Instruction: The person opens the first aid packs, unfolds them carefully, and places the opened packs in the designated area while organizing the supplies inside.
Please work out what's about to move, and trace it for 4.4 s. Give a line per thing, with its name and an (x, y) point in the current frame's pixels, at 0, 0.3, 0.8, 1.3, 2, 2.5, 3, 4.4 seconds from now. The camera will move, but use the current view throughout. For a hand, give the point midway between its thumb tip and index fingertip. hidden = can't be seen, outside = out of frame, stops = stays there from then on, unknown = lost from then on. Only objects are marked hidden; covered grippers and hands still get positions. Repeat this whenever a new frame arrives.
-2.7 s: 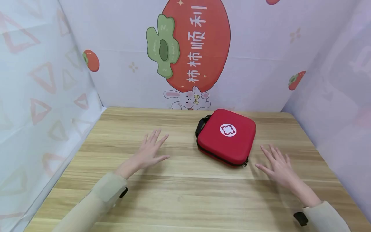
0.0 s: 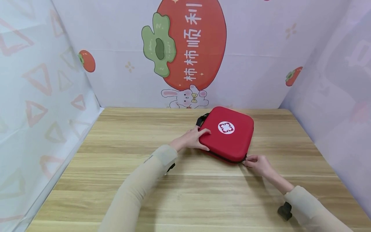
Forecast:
red first aid case: (225, 134) (226, 134) (226, 134) (226, 136) (219, 138) stops
left hand: (211, 142) (211, 142) (211, 142) (213, 148) (215, 162) (212, 156) (211, 152) unknown
right hand: (245, 163) (245, 166) (234, 171) (226, 170) (242, 165) (244, 161) (238, 168) (231, 176)

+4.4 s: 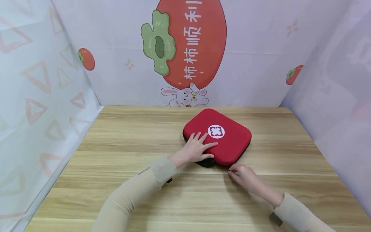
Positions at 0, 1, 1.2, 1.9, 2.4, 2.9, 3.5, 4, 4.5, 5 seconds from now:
red first aid case: (217, 137) (202, 144) (198, 147) (191, 149) (191, 149) (193, 147) (195, 142) (195, 140) (197, 140) (198, 141)
right hand: (231, 174) (240, 163) (238, 157) (230, 149) (230, 154) (222, 167) (207, 178) (206, 176) (218, 172) (231, 162)

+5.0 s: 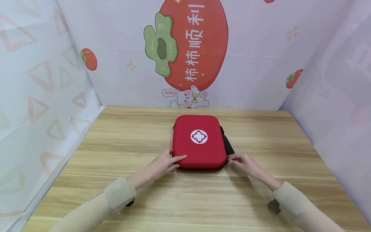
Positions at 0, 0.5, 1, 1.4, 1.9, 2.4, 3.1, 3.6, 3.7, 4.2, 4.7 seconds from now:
red first aid case: (199, 142) (195, 142) (192, 143) (191, 143) (193, 141) stops
left hand: (182, 163) (185, 166) (189, 169) (188, 168) (193, 166) (192, 162) (191, 161) (191, 162) (191, 162) (197, 166) (200, 167)
right hand: (230, 163) (230, 153) (227, 148) (228, 153) (211, 173) (202, 180) (188, 180) (189, 179) (192, 178) (218, 150) (221, 135)

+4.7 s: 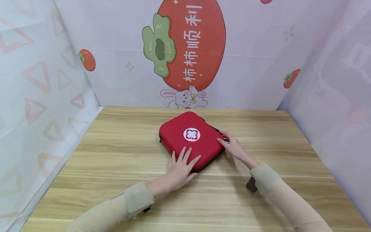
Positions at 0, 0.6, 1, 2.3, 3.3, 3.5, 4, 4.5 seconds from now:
red first aid case: (192, 140) (196, 139) (198, 138) (195, 133) (194, 134) (192, 134) (181, 136) (175, 139)
left hand: (198, 166) (198, 162) (198, 159) (196, 151) (186, 131) (176, 129) (147, 127) (124, 136)
right hand: (219, 135) (223, 141) (224, 146) (215, 133) (206, 132) (214, 133) (223, 138) (223, 142)

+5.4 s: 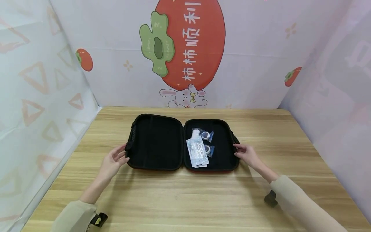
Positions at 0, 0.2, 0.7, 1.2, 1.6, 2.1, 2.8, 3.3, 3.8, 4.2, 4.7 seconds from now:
red first aid case: (183, 144) (186, 146) (195, 151) (198, 154) stops
teal and white flat packet: (197, 151) (197, 151) (197, 151) (197, 151) (197, 151) (197, 151) (213, 162) (213, 161) (214, 161) (215, 159) (217, 151)
left hand: (126, 152) (130, 154) (138, 160) (141, 165) (141, 156) (178, 152) (210, 161) (211, 163) (212, 165) (211, 159) (213, 150)
right hand: (236, 150) (240, 153) (251, 159) stops

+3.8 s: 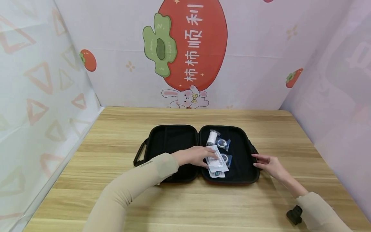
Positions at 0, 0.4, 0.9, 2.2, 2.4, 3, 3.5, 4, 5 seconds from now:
teal and white flat packet: (216, 159) (218, 157) (221, 149) (181, 138) (172, 136) (156, 136) (152, 139) (156, 141) (161, 141)
left hand: (214, 165) (213, 159) (215, 150) (175, 135) (167, 133) (149, 133) (145, 135) (149, 137) (156, 137)

